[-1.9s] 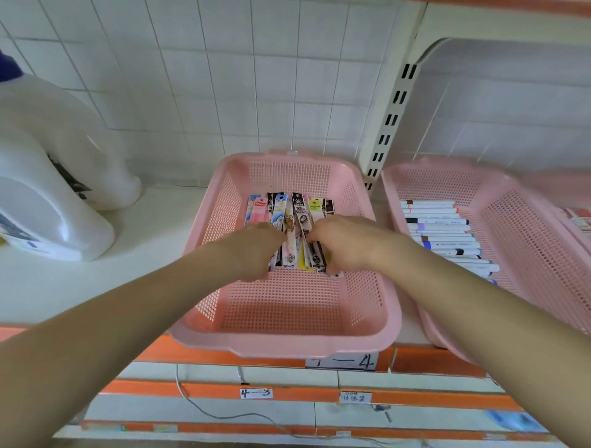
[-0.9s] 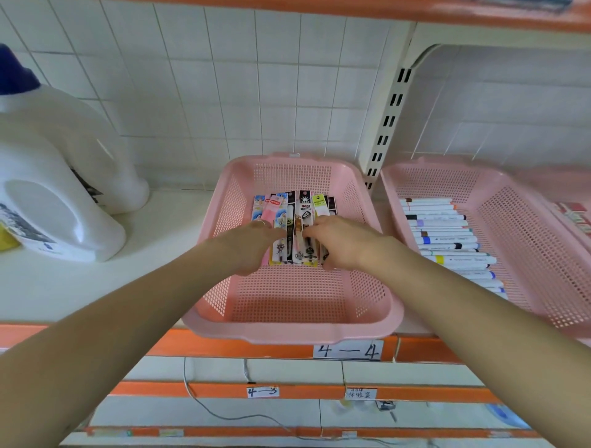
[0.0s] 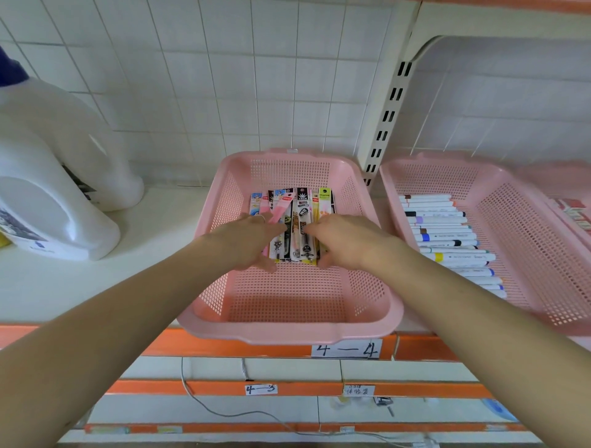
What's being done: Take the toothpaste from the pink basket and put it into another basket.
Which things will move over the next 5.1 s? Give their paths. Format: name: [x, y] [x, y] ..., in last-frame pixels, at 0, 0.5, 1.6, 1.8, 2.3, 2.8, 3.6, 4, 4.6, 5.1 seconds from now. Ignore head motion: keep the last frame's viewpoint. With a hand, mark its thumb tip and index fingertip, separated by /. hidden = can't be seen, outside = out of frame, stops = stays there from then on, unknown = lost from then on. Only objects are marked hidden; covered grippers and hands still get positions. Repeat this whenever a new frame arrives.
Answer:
bunch of colorful pen refill packs: [293, 225] [290, 225] [317, 224] [317, 224] [317, 224] [317, 224] hidden hidden hidden hidden
left hand: [274, 271]/[282, 228] [267, 283]/[253, 251] [328, 231]/[307, 214] [386, 227]/[354, 206] [534, 250]/[478, 213] outside outside outside outside outside
right hand: [320, 262]/[315, 241] [309, 266]/[313, 242] [356, 224]/[350, 199] [417, 223]/[407, 194] [569, 258]/[554, 223] outside outside outside outside outside

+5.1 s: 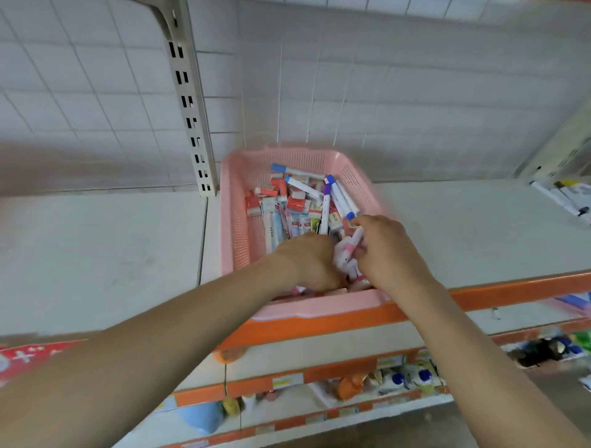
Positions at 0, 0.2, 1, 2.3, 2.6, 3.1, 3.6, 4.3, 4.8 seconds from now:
bunch of white markers: [347, 249] [339, 241] [296, 218] [295, 220] [296, 219] [293, 218] [270, 201] [273, 208] [272, 208]
red and white eraser: hidden hidden hidden hidden hidden hidden [333, 234] [328, 233] [323, 218]
red and white eraser: hidden hidden hidden hidden hidden hidden [314, 187] [287, 192] [299, 200]
left hand: [346, 273]/[328, 269] [343, 263]/[314, 272] [315, 239]/[281, 241] [313, 237]/[284, 244] [311, 236]/[285, 243] [308, 233]/[283, 241] [296, 182]/[290, 210] [310, 206]/[302, 210] [309, 209]/[300, 212]
right hand: [357, 247]/[348, 223] [359, 242]/[353, 224] [313, 231]/[321, 214] [314, 226]/[334, 230] [323, 229]/[333, 232] [320, 221]/[338, 226] [306, 206]/[317, 197] [303, 215]/[311, 205] [312, 199]/[305, 193]

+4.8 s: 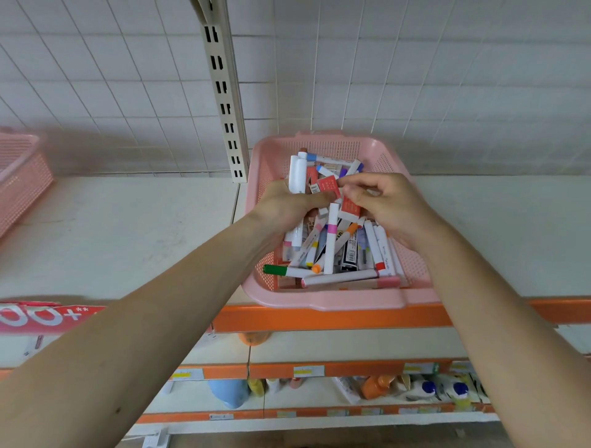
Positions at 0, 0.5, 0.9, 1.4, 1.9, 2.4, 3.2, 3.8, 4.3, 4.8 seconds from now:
bunch of white markers: [297, 196] [275, 176] [81, 190] outside outside outside outside outside outside outside
red and white eraser: [350, 209] [339, 183] [197, 170] outside outside outside outside hidden hidden outside
red and white eraser: [325, 188] [303, 161] [100, 163] outside outside outside outside outside outside outside
red and white eraser: hidden [311, 183] [124, 187] outside outside outside outside outside outside outside
left hand: [336, 198]/[326, 201] [313, 169]/[298, 183] [127, 171]/[96, 192] outside outside outside outside outside outside outside
right hand: [340, 188]/[332, 181] [341, 172]/[334, 165] [161, 152]/[167, 154] outside outside outside outside outside outside outside

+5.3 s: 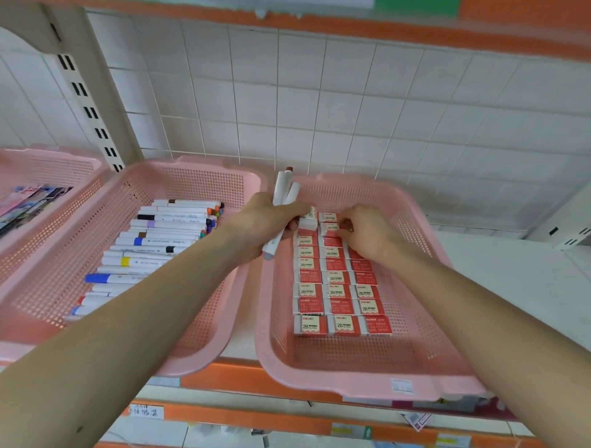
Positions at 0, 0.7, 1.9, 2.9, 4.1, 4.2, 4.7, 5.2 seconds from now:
bunch of white markers: [281, 211] [303, 208] [303, 211] [267, 213] [104, 214] [107, 214] [123, 214] [77, 241]
red and white eraser: [308, 220] [336, 223] [355, 225] hidden hidden hidden hidden hidden
left hand: [307, 208]/[300, 216] [341, 215]/[324, 218] [315, 217]/[306, 214] [280, 177]/[286, 204] [84, 192]/[86, 206] [86, 191]/[90, 207] [104, 187]/[112, 208] [64, 174]/[57, 205]
right hand: [337, 230]/[337, 232] [342, 236]/[330, 199] [352, 232]/[354, 230] [285, 211]/[286, 222] [159, 231]/[159, 222] [154, 225]/[157, 220] [92, 220]/[99, 208] [145, 216]/[143, 206]

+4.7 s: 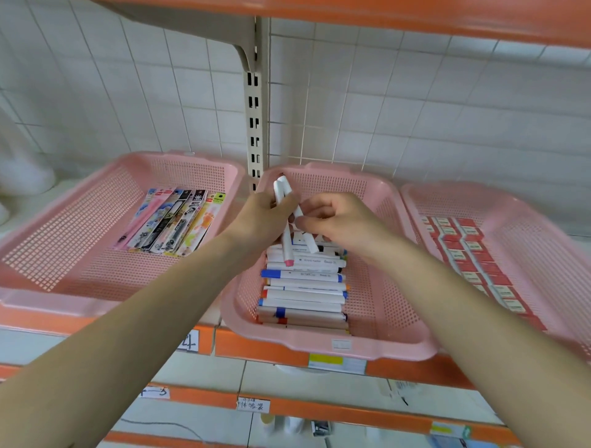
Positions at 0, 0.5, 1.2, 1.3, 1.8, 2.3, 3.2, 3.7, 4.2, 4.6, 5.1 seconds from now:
bunch of white markers: [289, 216] [254, 240] [288, 225] [313, 217] [326, 230] [318, 233] [318, 233] hidden hidden hidden hidden
left hand: [297, 192]/[301, 210] [271, 180]/[271, 207] [302, 214]/[313, 210] [314, 221]/[317, 219] [325, 248]/[323, 238] [316, 289]/[316, 231] [326, 256]/[308, 213] [319, 234]/[317, 208] [482, 265]/[434, 235] outside outside
right hand: [295, 221]/[293, 210] [325, 218]/[315, 209] [310, 231]/[315, 218] [331, 219]/[329, 210] [358, 245]/[362, 224] [345, 263]/[329, 250] [331, 209]/[337, 206] [333, 207]/[331, 202] [529, 261]/[515, 228] outside outside

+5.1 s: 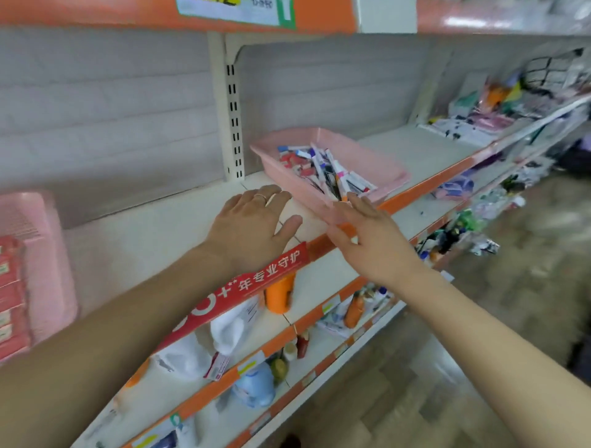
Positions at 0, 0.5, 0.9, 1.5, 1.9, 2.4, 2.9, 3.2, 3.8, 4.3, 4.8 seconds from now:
bunch of light blue slim packs: hidden hidden hidden [313, 180] [311, 174] [307, 171] [305, 170] [316, 158] [308, 159] [181, 246] [24, 333]
white marker with purple cap: hidden hidden hidden [326, 162] [325, 161] [321, 174] [320, 159] [335, 129] [330, 129] [228, 201] [102, 271]
white marker with yellow band: hidden hidden hidden [334, 193] [331, 195] [331, 197] [330, 186] [330, 154] [317, 147] [193, 223] [43, 295]
left hand: [297, 216]/[285, 196] [336, 181]/[319, 180] [328, 185]/[323, 186] [323, 182]/[300, 172] [312, 174]/[313, 173] [303, 162]/[304, 167] [301, 154]/[300, 159] [313, 144]/[320, 160] [314, 147]/[318, 158] [184, 218]/[199, 234] [33, 284]/[51, 307]
right hand: [329, 227]/[332, 201] [357, 179]/[355, 165] [339, 187]/[341, 191] [324, 184]/[334, 185] [321, 184]/[336, 181] [327, 188]/[332, 189] [321, 178]/[326, 178] [323, 141]/[330, 147] [323, 140]/[330, 145] [230, 201]/[230, 221] [106, 269]/[101, 300]

